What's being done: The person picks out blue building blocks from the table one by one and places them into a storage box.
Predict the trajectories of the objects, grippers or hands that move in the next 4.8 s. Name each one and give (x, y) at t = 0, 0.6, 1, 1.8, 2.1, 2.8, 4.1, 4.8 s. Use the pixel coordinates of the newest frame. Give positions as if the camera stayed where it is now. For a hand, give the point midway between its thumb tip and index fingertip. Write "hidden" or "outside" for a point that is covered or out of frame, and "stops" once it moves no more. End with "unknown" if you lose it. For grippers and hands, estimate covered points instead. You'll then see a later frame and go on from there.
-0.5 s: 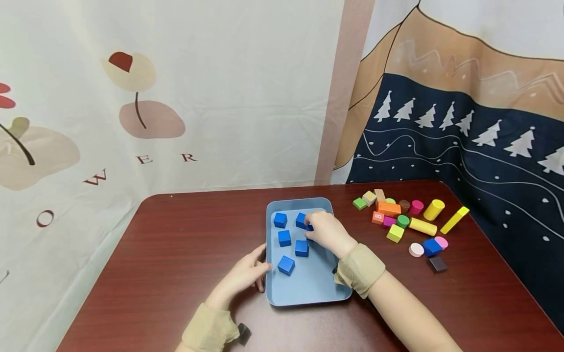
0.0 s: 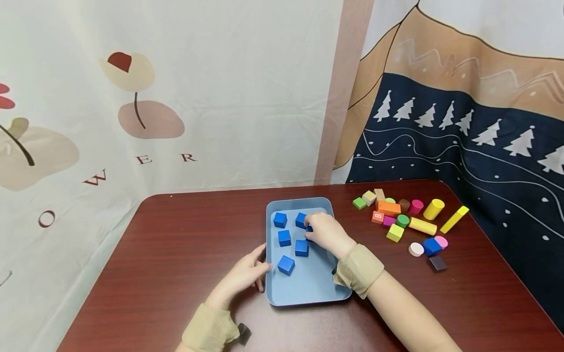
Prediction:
right hand: (297, 232) (297, 231) (299, 226) (315, 225) (327, 223) (360, 222) (417, 231) (420, 241)

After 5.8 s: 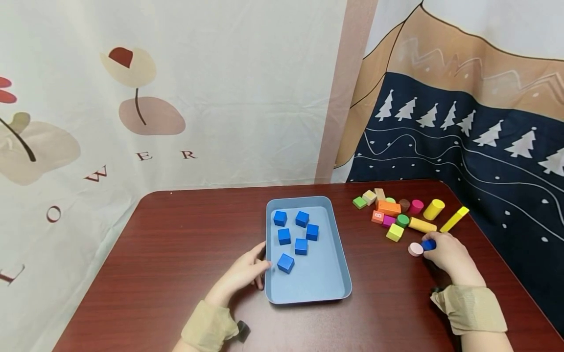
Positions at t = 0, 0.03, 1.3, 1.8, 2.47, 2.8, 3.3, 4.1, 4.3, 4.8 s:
blue cube block: (429, 245) (429, 245) (412, 235) (393, 231) (355, 228) (336, 233) (320, 243) (310, 256) (309, 262) (310, 270)
right hand: (419, 248) (419, 248) (401, 235) (381, 230) (344, 227) (325, 234) (307, 246) (297, 259) (295, 265) (298, 273)

